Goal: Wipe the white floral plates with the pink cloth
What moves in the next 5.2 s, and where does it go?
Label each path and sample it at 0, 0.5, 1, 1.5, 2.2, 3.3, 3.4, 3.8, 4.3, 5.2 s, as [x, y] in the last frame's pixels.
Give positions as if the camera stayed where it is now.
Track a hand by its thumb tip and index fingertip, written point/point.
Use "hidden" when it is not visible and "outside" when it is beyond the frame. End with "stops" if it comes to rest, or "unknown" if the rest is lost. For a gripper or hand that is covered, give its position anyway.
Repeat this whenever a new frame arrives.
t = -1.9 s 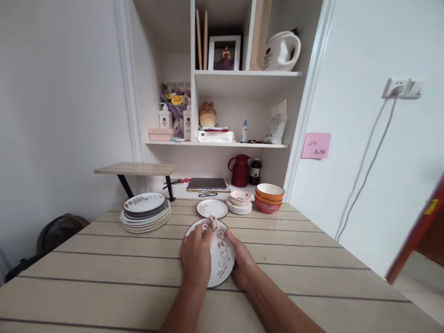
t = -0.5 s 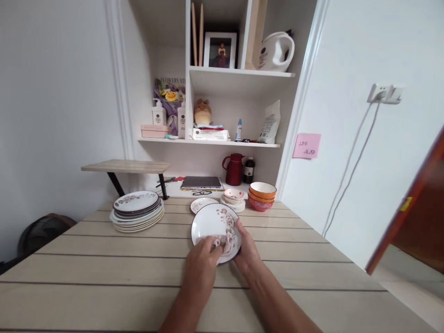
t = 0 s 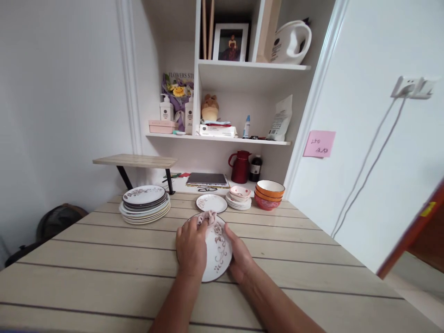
white floral plate with dark rim: [207, 248] [223, 229] [211, 238] [217, 235] [217, 234] [225, 230] [225, 229] [224, 233] [218, 240] [221, 234]
pink cloth: [207, 219] [224, 233] [217, 227] [210, 225] [218, 242] [225, 236] [225, 236] [225, 241] [216, 243] [224, 233]
left hand: [202, 229]/[207, 222] [219, 245]/[228, 236] [210, 239]/[218, 228] [203, 240]/[211, 226] [211, 238]/[214, 228] [214, 255]/[227, 232] [216, 257]/[227, 233] [218, 252]/[226, 244] [211, 237]/[204, 224] [219, 244]/[222, 230]
right hand: [222, 224]/[210, 228] [241, 217]/[228, 217] [229, 221]/[217, 224] [235, 220]/[223, 221] [236, 219]/[223, 221] [242, 219]/[231, 219] [241, 218]/[231, 219] [236, 216]/[230, 216] [229, 221]/[221, 222] [234, 219]/[226, 221]

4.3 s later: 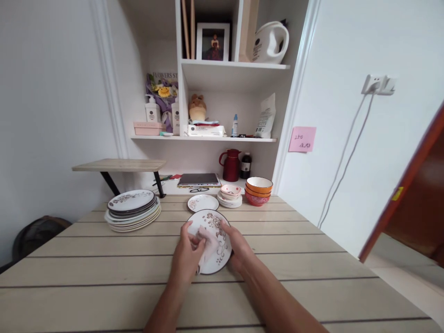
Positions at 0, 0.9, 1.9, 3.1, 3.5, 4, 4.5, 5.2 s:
white floral plate with dark rim: [209, 241] [212, 235] [209, 232] [202, 242] [215, 228] [207, 234] [205, 235] [216, 228]
pink cloth: [207, 244] [214, 233] [215, 234] [207, 223] [203, 230] [207, 227] [216, 228] [206, 222]
left hand: [202, 239]/[195, 226] [210, 246]/[213, 231] [213, 249]/[220, 234] [203, 233]/[207, 220] [202, 242]/[204, 232] [205, 240]/[206, 228] [211, 241]/[217, 229] [202, 232]/[206, 226]
right hand: [219, 221]/[212, 223] [224, 219]/[216, 221] [225, 217]/[216, 220] [218, 220]/[206, 223] [231, 216]/[221, 217] [225, 217]/[213, 220] [223, 218]/[210, 221] [233, 216]/[222, 217]

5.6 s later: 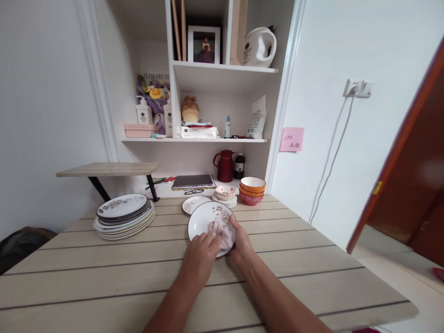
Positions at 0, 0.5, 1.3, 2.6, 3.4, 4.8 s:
white floral plate with dark rim: [212, 228] [201, 244] [201, 243] [219, 223] [204, 241] [200, 242]
pink cloth: [221, 237] [202, 221] [195, 221] [202, 225] [193, 221] [215, 232]
left hand: [215, 245]/[221, 236] [197, 233]/[200, 221] [197, 232]/[195, 220] [199, 238]/[208, 226] [191, 235]/[198, 222] [206, 241]/[216, 226]
right hand: [228, 216]/[217, 218] [215, 222]/[205, 225] [216, 223]/[205, 226] [233, 213]/[224, 211] [218, 222]/[207, 225] [217, 222]/[205, 226]

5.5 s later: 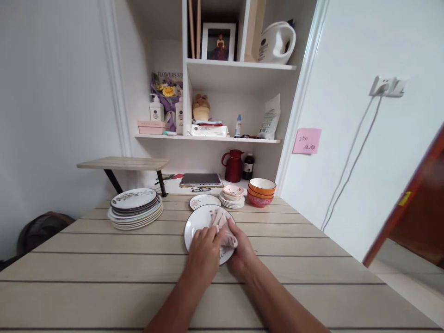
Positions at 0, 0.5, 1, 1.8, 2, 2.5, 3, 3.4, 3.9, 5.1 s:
white floral plate with dark rim: [210, 235] [220, 228] [208, 240] [210, 237] [212, 235] [216, 228] [209, 232] [211, 236] [211, 237] [214, 237]
pink cloth: [223, 229] [217, 226] [204, 219] [218, 227] [220, 231] [224, 223] [215, 228] [216, 231] [214, 231] [202, 242]
left hand: [215, 242]/[226, 227] [211, 239]/[220, 228] [199, 233]/[206, 219] [214, 242]/[220, 219] [212, 243]/[220, 218] [203, 223]/[198, 213] [198, 225]/[206, 223] [200, 226]/[211, 226] stops
right hand: [226, 220]/[215, 222] [235, 219]/[225, 217] [222, 223]/[213, 225] [225, 221]/[215, 223] [227, 221]/[217, 221] [232, 218]/[220, 217] [230, 218]/[237, 207] [215, 239]/[211, 225] [224, 242]/[211, 224] [204, 248]/[197, 246]

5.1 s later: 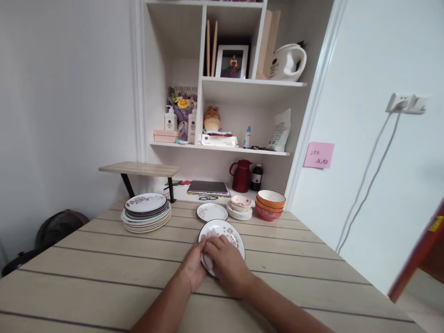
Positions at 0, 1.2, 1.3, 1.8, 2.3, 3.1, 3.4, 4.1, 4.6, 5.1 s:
white floral plate with dark rim: [221, 248] [219, 249] [221, 250] [221, 251] [221, 248] [221, 248] [220, 250] [220, 249] [219, 245] [208, 237]
pink cloth: [209, 252] [225, 253] [224, 261] [222, 234] [205, 253] [204, 247] [221, 239] [224, 232] [249, 232] [238, 246]
left hand: [210, 236]/[218, 235] [203, 232]/[217, 233] [203, 232]/[218, 233] [202, 231]/[218, 232] [200, 230]/[219, 233] [199, 230]/[218, 232] [202, 230]/[217, 232] [211, 235]/[214, 233] [207, 235]/[212, 235] [203, 234]/[205, 232]
right hand: [211, 258]/[204, 255] [234, 262]/[225, 249] [234, 280]/[224, 261] [225, 240]/[220, 236] [207, 252]/[202, 246] [206, 244]/[202, 239] [226, 241]/[220, 237] [228, 234]/[221, 231] [246, 227]/[242, 222] [231, 233]/[228, 228]

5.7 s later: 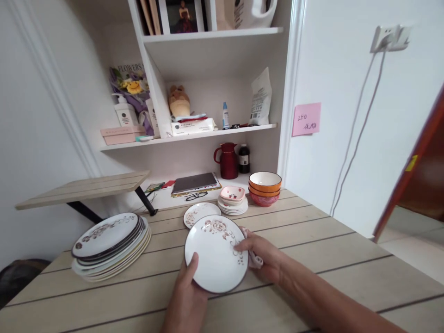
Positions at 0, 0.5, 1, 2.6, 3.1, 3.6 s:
white floral plate with dark rim: [216, 253] [204, 256] [220, 274] [201, 239] [204, 219] [206, 215]
pink cloth: [253, 255] [236, 279] [264, 272] [224, 292] [220, 282] [223, 288]
left hand: [202, 252]/[202, 240] [191, 258]/[192, 250] [199, 254]/[205, 245] [192, 245]/[193, 247] [193, 225]/[198, 231] unknown
right hand: [235, 252]/[230, 235] [222, 257]/[218, 240] [242, 264]/[225, 248] [219, 310]/[211, 294] [217, 311]/[213, 300] [219, 312]/[210, 298]

